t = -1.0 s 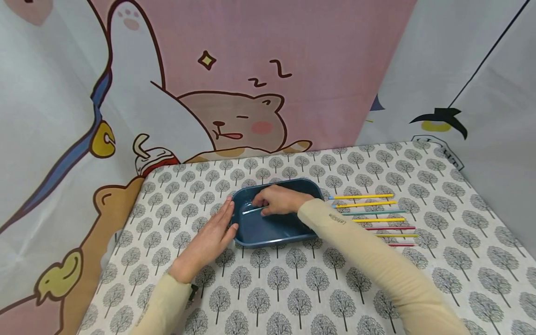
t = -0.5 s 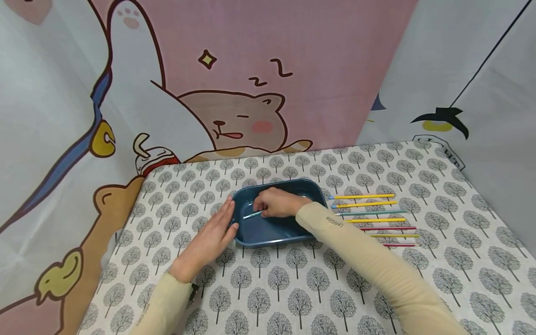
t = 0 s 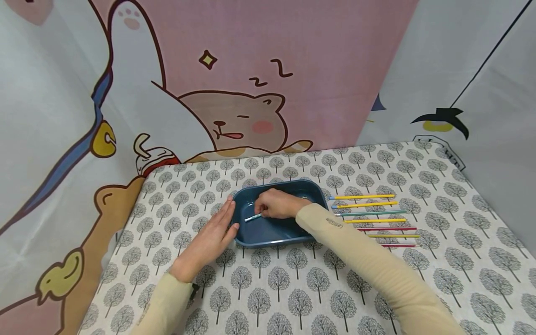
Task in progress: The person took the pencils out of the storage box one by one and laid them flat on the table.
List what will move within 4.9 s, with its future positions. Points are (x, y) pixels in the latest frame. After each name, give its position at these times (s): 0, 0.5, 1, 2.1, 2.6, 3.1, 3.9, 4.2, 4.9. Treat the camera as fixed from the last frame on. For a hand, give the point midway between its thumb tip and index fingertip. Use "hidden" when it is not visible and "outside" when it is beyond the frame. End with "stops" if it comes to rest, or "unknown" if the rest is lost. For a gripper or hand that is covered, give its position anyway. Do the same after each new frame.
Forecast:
teal pencil: (257, 216) (255, 211) (254, 202) (264, 183) (277, 182) (292, 185) (326, 202) (334, 210) (348, 227)
right hand: (265, 215) (262, 211) (260, 202) (272, 185) (284, 184) (303, 187) (338, 205) (347, 211) (360, 230)

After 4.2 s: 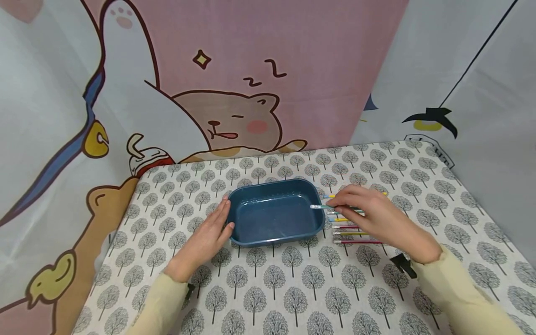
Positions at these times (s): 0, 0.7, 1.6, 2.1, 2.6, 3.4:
teal pencil: (328, 207) (342, 224) (352, 240) (351, 246) (351, 248) hidden
right hand: (340, 209) (353, 227) (364, 242) (361, 249) (359, 251) unknown

